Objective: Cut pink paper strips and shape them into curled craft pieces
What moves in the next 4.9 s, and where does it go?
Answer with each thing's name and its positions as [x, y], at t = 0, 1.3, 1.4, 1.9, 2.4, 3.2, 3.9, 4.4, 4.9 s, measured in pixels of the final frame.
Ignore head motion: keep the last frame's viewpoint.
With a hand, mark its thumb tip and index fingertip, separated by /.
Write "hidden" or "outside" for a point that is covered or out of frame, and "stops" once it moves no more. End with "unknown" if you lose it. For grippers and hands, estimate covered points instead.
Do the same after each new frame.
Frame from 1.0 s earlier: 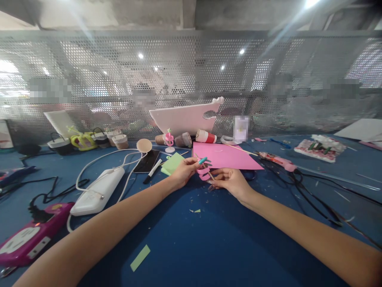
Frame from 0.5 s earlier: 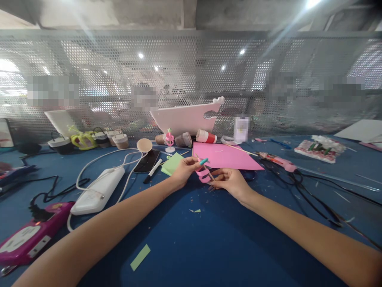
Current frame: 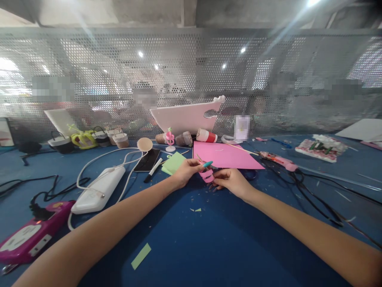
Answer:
thin wooden stick: [214, 178] [215, 175] [215, 175] hidden hidden hidden [255, 191] stops
left hand: [208, 166]/[205, 169] [209, 166]/[205, 167] [209, 165]/[206, 167] [211, 166]/[211, 170] [210, 164]/[209, 168] [214, 167]/[213, 172] [213, 168]/[209, 174] [212, 166]/[211, 169] [212, 166]/[211, 155]
right hand: [208, 182]/[209, 181] [209, 177]/[209, 181] [209, 179]/[212, 183] [214, 179]/[219, 183] [209, 175]/[209, 179] [213, 178]/[219, 184] [214, 179]/[219, 185] [211, 175]/[216, 182] [210, 173]/[209, 179]

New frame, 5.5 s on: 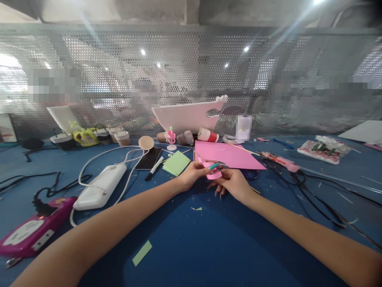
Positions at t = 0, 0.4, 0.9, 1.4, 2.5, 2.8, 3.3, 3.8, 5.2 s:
pink paper strip: [213, 172] [210, 164] [210, 163] [214, 162] [210, 169] stops
left hand: [215, 169]/[218, 165] [216, 171]/[216, 159] [216, 170]/[216, 159] [215, 172]/[215, 159] [210, 164]/[209, 162] [212, 167]/[211, 166] [210, 167]/[211, 161] [212, 167]/[212, 159] [213, 169]/[210, 152]
right hand: [210, 176]/[209, 179] [210, 175]/[211, 176] [209, 174]/[215, 171] [214, 169]/[218, 155] [212, 173]/[217, 161] [214, 172]/[217, 161] [212, 172]/[219, 172] [212, 174]/[215, 186] [213, 174]/[216, 182]

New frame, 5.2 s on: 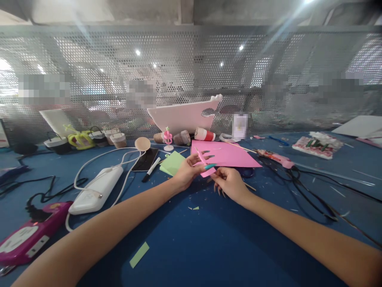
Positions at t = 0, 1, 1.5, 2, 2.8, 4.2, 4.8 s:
pink paper strip: [207, 170] [211, 171] [209, 172] [208, 172] [208, 166] [209, 160] [204, 164]
left hand: [209, 168]/[206, 152] [213, 167]/[207, 157] [212, 167]/[198, 146] [211, 166]/[202, 145] [209, 171]/[207, 162] [199, 165]/[209, 159] [210, 170]/[212, 160]
right hand: [209, 173]/[213, 181] [213, 174]/[219, 182] [213, 175]/[221, 183] [211, 173]/[218, 181] [211, 169]/[209, 177] [215, 164]/[213, 173] [205, 173]/[205, 178]

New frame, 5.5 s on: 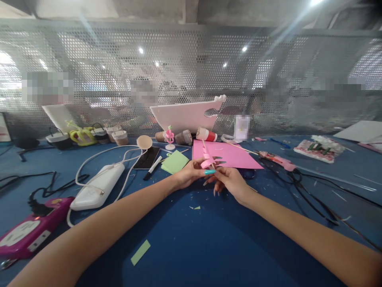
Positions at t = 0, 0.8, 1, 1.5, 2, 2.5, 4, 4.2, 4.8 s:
thin wooden stick: [252, 189] [250, 186] [249, 185] [247, 184] [212, 164] [213, 167] stops
left hand: [210, 174]/[216, 161] [207, 167]/[215, 159] stops
right hand: [210, 170]/[209, 177] [206, 170]/[206, 180] [207, 172]/[205, 182] [205, 175]/[205, 184] [211, 169]/[209, 176] [211, 170]/[208, 177] [209, 174]/[207, 184] [210, 173]/[208, 183] [211, 171]/[209, 180]

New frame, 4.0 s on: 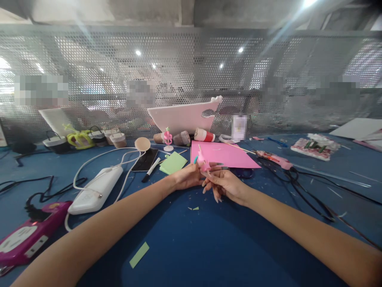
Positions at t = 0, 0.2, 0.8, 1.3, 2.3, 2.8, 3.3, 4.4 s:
pink paper strip: [204, 163] [203, 164] [203, 162] [204, 163] [204, 161] [199, 163] [191, 160] [192, 159]
thin wooden stick: [209, 172] [209, 172] [210, 170] [209, 172] [210, 172] [243, 185] [238, 183] [240, 183]
right hand: [206, 174]/[205, 185] [208, 173]/[206, 183] [208, 172]/[207, 181] [208, 174]/[207, 182] [207, 174]/[207, 182] [199, 174]/[202, 183] [192, 171]/[197, 179] [194, 168]/[195, 178]

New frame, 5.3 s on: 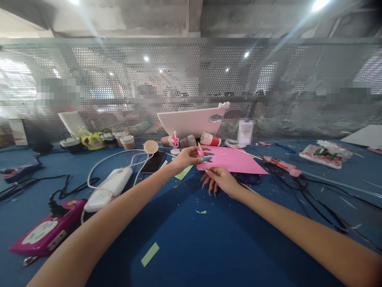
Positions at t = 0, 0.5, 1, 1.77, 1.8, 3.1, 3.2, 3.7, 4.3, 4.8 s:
left hand: [207, 161]/[207, 151] [208, 157]/[208, 151] [211, 162]/[211, 156] [203, 150]/[200, 154] [203, 150]/[200, 154] [194, 143]/[194, 147] [193, 143]/[192, 146] [190, 141]/[189, 144] [197, 145]/[195, 148] [197, 144]/[195, 146]
right hand: [203, 169]/[203, 179] [203, 169]/[203, 179] [203, 170]/[204, 178] [204, 170]/[204, 179] [204, 171]/[204, 179] [216, 166]/[212, 156] [214, 166]/[210, 159] [205, 173]/[200, 175] [221, 158]/[215, 159] [219, 158]/[214, 160]

